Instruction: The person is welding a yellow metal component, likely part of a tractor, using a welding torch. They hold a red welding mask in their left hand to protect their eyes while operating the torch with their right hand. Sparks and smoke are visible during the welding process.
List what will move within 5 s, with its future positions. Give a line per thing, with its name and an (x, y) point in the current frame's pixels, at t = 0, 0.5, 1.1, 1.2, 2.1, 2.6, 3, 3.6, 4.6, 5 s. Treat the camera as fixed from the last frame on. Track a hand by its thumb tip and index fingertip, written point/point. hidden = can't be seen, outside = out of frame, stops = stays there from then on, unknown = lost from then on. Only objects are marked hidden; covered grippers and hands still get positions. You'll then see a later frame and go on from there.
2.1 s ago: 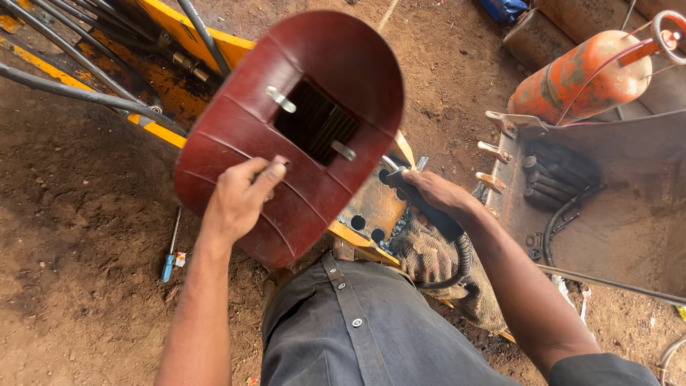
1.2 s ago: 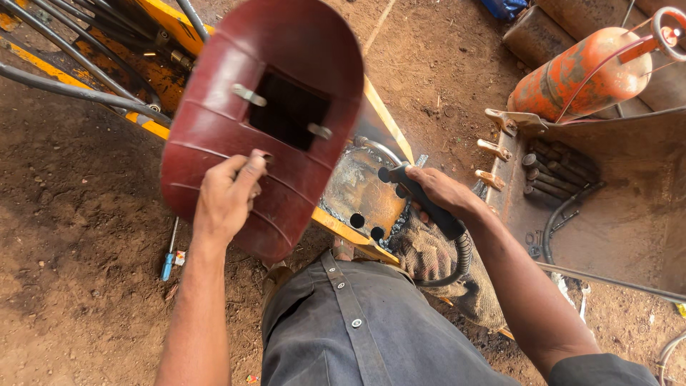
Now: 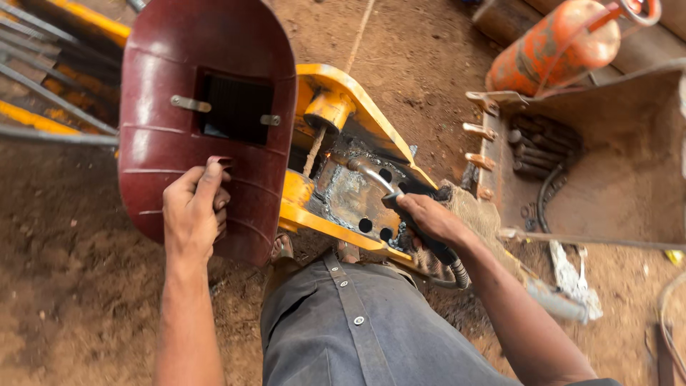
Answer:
red welding mask: (209, 127) (234, 126) (304, 174) (304, 177) (220, 122) (255, 138) (300, 176) (298, 177) (253, 133) (303, 173)
welding torch with blue handle: (401, 207) (399, 217) (413, 245) (414, 247) (399, 217) (396, 216) (414, 248) (408, 238) (396, 214) (409, 239)
left hand: (214, 160)/(228, 182) (228, 155)/(238, 178) (286, 193)/(281, 201) (287, 195)/(283, 202) (218, 152)/(229, 174) (245, 167)/(252, 185) (282, 195)/(274, 208) (282, 195)/(274, 206) (243, 162)/(249, 182) (282, 192)/(278, 204)
right hand: (399, 197)/(390, 207) (399, 207)/(395, 219) (398, 205)/(394, 229) (398, 205)/(399, 230) (398, 206)/(392, 223) (397, 208)/(395, 226) (396, 202)/(391, 222) (393, 201)/(395, 230) (400, 207)/(391, 216) (397, 202)/(391, 222)

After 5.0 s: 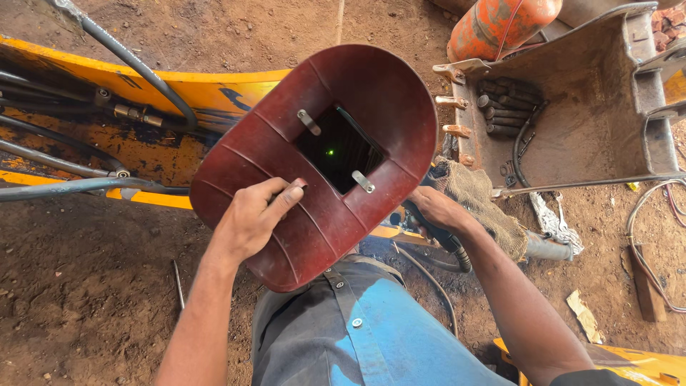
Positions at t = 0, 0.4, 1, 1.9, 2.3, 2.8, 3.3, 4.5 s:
red welding mask: (315, 166) (317, 169) (240, 126) (315, 170) (319, 175) (315, 176) (145, 93) (138, 91)
welding torch with blue handle: (420, 218) (422, 220) (410, 193) (436, 221) (438, 224) (435, 223) (482, 225) (488, 301)
left hand: (299, 189)/(291, 202) (302, 191)/(292, 206) (239, 160)/(248, 181) (297, 193)/(293, 198) (301, 197)/(295, 202) (296, 199)/(292, 205) (175, 144)/(197, 165) (146, 137)/(169, 160)
right hand: (405, 183)/(399, 204) (404, 188)/(404, 213) (412, 183)/(402, 193) (413, 181)/(410, 199) (410, 185)/(418, 211) (409, 185)/(410, 203) (493, 220)/(469, 228) (482, 348)/(468, 293)

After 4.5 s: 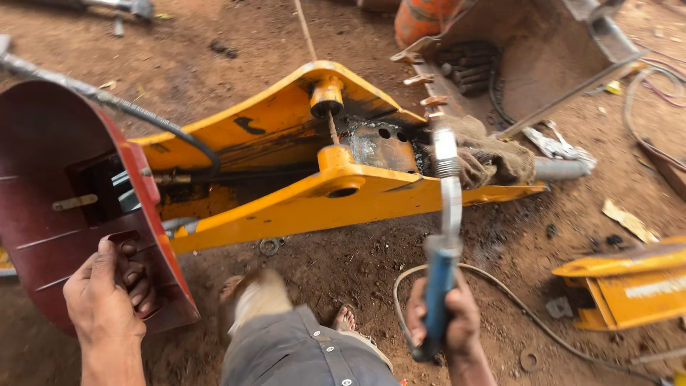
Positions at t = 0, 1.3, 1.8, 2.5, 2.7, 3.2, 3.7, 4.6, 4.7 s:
red welding mask: (84, 206) (244, 149) (325, 134) (365, 164) (384, 192) (390, 213) (388, 217) stops
welding torch with blue handle: (443, 252) (364, 260) (366, 257) (368, 263) (339, 303) hidden hidden hidden hidden
left hand: (104, 240)/(132, 252) (238, 187)/(247, 207) (305, 166)/(304, 186) (340, 183)/(340, 200) (358, 204)/(351, 214) (367, 221)/(358, 227) (364, 225)/(354, 231) stops
right hand: (451, 291)/(428, 254) (355, 274)/(373, 266) (356, 262)/(379, 265) (363, 261)/(381, 264) (362, 263)/(372, 258) (358, 279)/(360, 273) (363, 281)/(361, 275) (357, 277)/(356, 273) (358, 278)/(356, 274)

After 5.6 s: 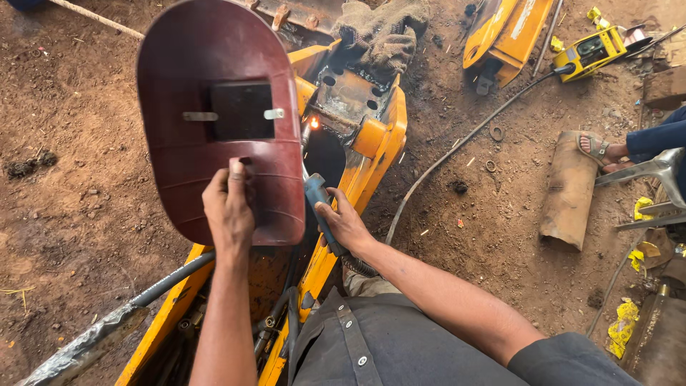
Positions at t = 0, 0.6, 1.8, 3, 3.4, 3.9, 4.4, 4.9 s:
red welding mask: (223, 124) (266, 135) (302, 150) (254, 133) (215, 128) (284, 139) (303, 149) (301, 148)
welding torch with blue handle: (316, 193) (330, 237) hidden (325, 225) (316, 192) (334, 244) hidden hidden
left hand: (237, 163)/(254, 178) (265, 171)/(270, 185) (295, 179)/(289, 194) (257, 168)/(269, 184) (228, 164)/(245, 183) (279, 173)/(281, 189) (295, 180)/(288, 195) (294, 179)/(288, 198)
right hand: (318, 204)/(326, 191) (320, 205)/(322, 194) (326, 207)/(320, 205) (319, 206)/(327, 185) (317, 200)/(324, 189) (318, 204)/(320, 192) (322, 209)/(316, 204) (322, 211)/(317, 209)

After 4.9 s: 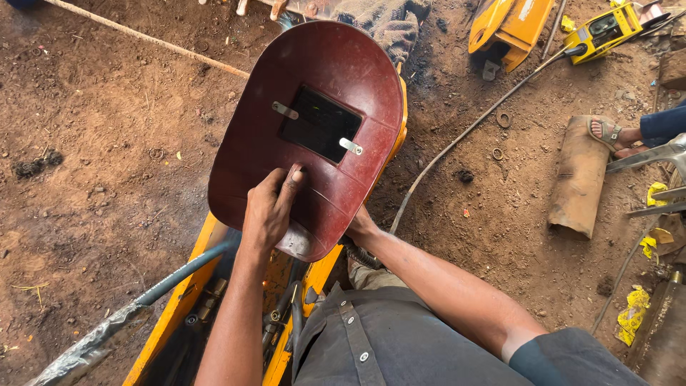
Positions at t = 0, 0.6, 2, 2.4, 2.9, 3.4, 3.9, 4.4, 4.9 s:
red welding mask: (307, 139) (305, 140) (285, 127) (302, 134) (298, 135) (284, 129) (192, 127) (228, 122) (307, 134)
welding torch with blue handle: hidden hidden hidden hidden hidden (342, 232) (322, 180) (326, 177) hidden
left hand: (300, 170)/(294, 189) (299, 171)/(294, 188) (281, 164)/(287, 181) (295, 169)/(293, 182) (294, 169)/(293, 182) (279, 165)/(283, 181) (215, 159)/(235, 178) (241, 160)/(258, 178) (300, 170)/(294, 181)
right hand: (329, 202)/(324, 200) (327, 206)/(324, 202) (327, 186)/(321, 181) (329, 196)/(324, 192) (327, 195)/(322, 189) (326, 190)/(323, 178) (325, 190)/(332, 177) (328, 184)/(334, 174) (334, 197)/(328, 198)

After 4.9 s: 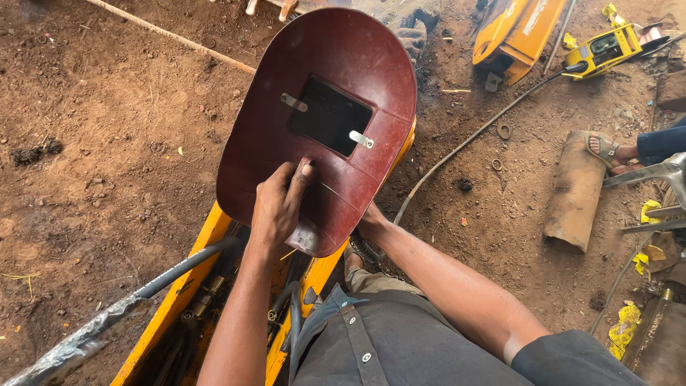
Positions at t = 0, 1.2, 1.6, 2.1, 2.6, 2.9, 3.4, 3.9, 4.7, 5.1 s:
red welding mask: (317, 131) (219, 117) (225, 112) (223, 99) (253, 105) (299, 126) (317, 135) (312, 134) (299, 127) (145, 128)
welding torch with blue handle: hidden (327, 177) (321, 178) (309, 195) (312, 208) (317, 260) hidden hidden hidden (313, 202)
left hand: (308, 166)/(302, 178) (237, 153)/(254, 172) (240, 149)/(255, 168) (243, 143)/(255, 164) (262, 148)/(268, 168) (295, 157)/(282, 172) (310, 163)/(292, 182) (307, 162)/(291, 182) (291, 160)/(284, 170) (182, 179)/(206, 194)
right hand: (338, 197)/(332, 197) (331, 184)/(336, 175) (324, 186)/(328, 177) (314, 203)/(315, 195) (312, 202)/(313, 195) (310, 211)/(299, 205) (301, 224)/(293, 215) (305, 218)/(295, 214) (309, 202)/(299, 198) (317, 212)/(321, 197)

